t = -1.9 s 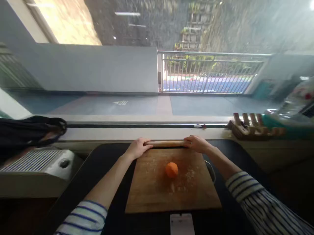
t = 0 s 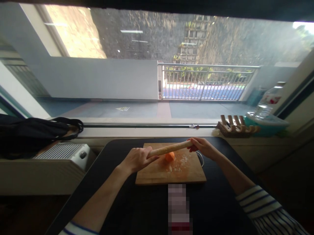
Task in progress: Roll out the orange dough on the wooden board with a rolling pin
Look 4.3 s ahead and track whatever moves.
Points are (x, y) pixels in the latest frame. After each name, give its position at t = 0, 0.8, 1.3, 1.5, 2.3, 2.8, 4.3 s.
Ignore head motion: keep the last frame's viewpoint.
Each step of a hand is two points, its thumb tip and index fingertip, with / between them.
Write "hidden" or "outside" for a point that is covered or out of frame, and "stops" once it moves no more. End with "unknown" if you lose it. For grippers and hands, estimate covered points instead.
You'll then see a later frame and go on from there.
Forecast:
wooden rolling pin: (169, 148) (173, 153) (169, 151) (169, 151) (169, 153) stops
left hand: (158, 156)/(149, 158) (158, 152)/(153, 158) (159, 149)/(153, 157) (159, 149)/(154, 157) (160, 148)/(155, 156) (159, 148)/(155, 157) (159, 150)/(156, 158)
right hand: (189, 138)/(186, 143) (193, 141)/(189, 145) (180, 141)/(181, 147) (179, 143)/(181, 148) (181, 145)/(181, 151) (181, 146)/(180, 150) (182, 148)/(182, 151)

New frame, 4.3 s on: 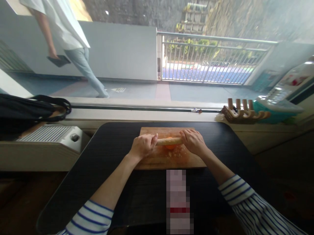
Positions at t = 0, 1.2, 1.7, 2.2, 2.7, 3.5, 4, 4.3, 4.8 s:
wooden rolling pin: (169, 141) (165, 135) (166, 137) (168, 138) (168, 142) (169, 142) (172, 148) (165, 138) (171, 134)
left hand: (157, 136)/(154, 143) (155, 134)/(151, 144) (156, 133)/(152, 142) (158, 132)/(152, 139) (157, 135)/(153, 141) (161, 145)/(152, 148) (168, 161)/(159, 161) (160, 149)/(153, 151) (162, 139)/(159, 136)
right hand: (182, 134)/(182, 136) (176, 123)/(178, 128) (177, 128)/(179, 132) (182, 132)/(183, 138) (181, 140)/(181, 142) (182, 137)/(183, 141) (182, 133)/(184, 138) (173, 123)/(176, 128) (183, 129)/(184, 134)

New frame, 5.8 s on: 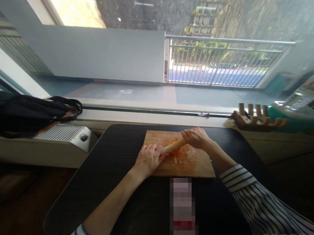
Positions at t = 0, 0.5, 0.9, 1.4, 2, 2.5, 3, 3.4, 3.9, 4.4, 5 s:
wooden rolling pin: (174, 146) (173, 141) (174, 145) (173, 151) (172, 145) (172, 139) (172, 144) (171, 146) (171, 131) (177, 134) (172, 139)
left hand: (167, 155)/(160, 153) (165, 142)/(157, 144) (166, 146)/(159, 143) (164, 153)/(158, 151) (160, 140)/(159, 140) (162, 131)/(160, 132) (163, 136)/(160, 138) (163, 145)/(157, 145) (177, 157)/(167, 152) (170, 153)/(170, 144) (178, 151)/(176, 150)
right hand: (183, 133)/(187, 138) (184, 134)/(185, 138) (188, 143)/(188, 145) (187, 145)/(189, 150) (183, 133)/(185, 139) (183, 131)/(184, 135) (184, 140)/(184, 142) (182, 142)/(181, 143) (177, 141)/(180, 142) (181, 148)/(182, 147) (182, 154)/(181, 154)

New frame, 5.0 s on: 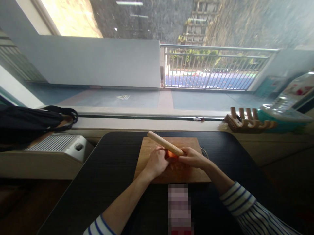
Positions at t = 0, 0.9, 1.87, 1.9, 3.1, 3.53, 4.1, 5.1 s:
wooden rolling pin: (168, 146) (168, 142) (167, 149) (168, 149) (176, 157) (174, 149) (168, 149) (172, 152)
left hand: (174, 157)/(172, 156) (159, 137)/(156, 132) (163, 152)/(158, 156) (164, 152)/(158, 156) (169, 160)/(165, 156) (167, 154)/(162, 152) (163, 153)/(157, 153) (164, 156)/(164, 150)
right hand: (178, 160)/(177, 160) (179, 148)/(173, 139) (173, 142)/(172, 143) (174, 143)/(172, 143) (190, 163)/(184, 153) (186, 152)/(182, 147) (179, 147)/(174, 144) (186, 161)/(180, 151)

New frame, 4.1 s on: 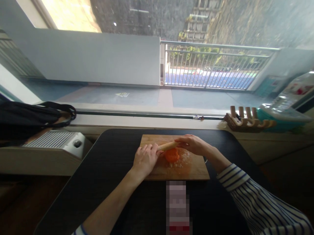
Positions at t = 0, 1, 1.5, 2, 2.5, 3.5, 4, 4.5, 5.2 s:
wooden rolling pin: (167, 146) (171, 149) (172, 154) (166, 142) (164, 137) (174, 148) (173, 147) (172, 145) (173, 154)
left hand: (162, 151)/(156, 150) (163, 153)/(163, 147) (161, 158)/(163, 153) (156, 154)/(157, 150) (170, 162)/(169, 156) (164, 143)/(160, 145) (164, 142)/(161, 135) (164, 137)/(163, 133) (164, 153)/(163, 144)
right hand: (179, 145)/(174, 142) (186, 159)/(179, 149) (190, 167)/(180, 155) (181, 148)/(177, 143) (174, 146)/(172, 144) (184, 151)/(180, 146) (180, 143)/(181, 144) (181, 139)/(179, 136) (182, 157)/(180, 146)

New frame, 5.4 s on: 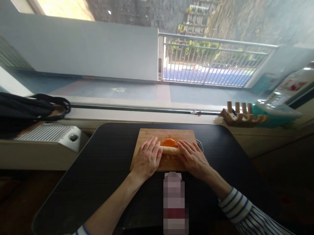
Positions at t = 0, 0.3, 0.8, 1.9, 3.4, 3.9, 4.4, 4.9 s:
wooden rolling pin: (170, 150) (169, 151) (169, 142) (163, 144) (169, 149) (171, 151) (171, 152) (166, 139)
left hand: (162, 151)/(161, 143) (159, 154)/(160, 146) (160, 147)/(160, 143) (161, 149)/(156, 144) (166, 159)/(165, 149) (165, 163)/(168, 152) (158, 162)/(167, 153) (159, 145)/(163, 140)
right hand: (180, 156)/(177, 144) (180, 156)/(176, 145) (180, 143)/(175, 138) (160, 129)/(157, 128) (173, 137)/(169, 130) (177, 140)/(174, 132) (179, 143)/(177, 137) (173, 128)/(172, 129)

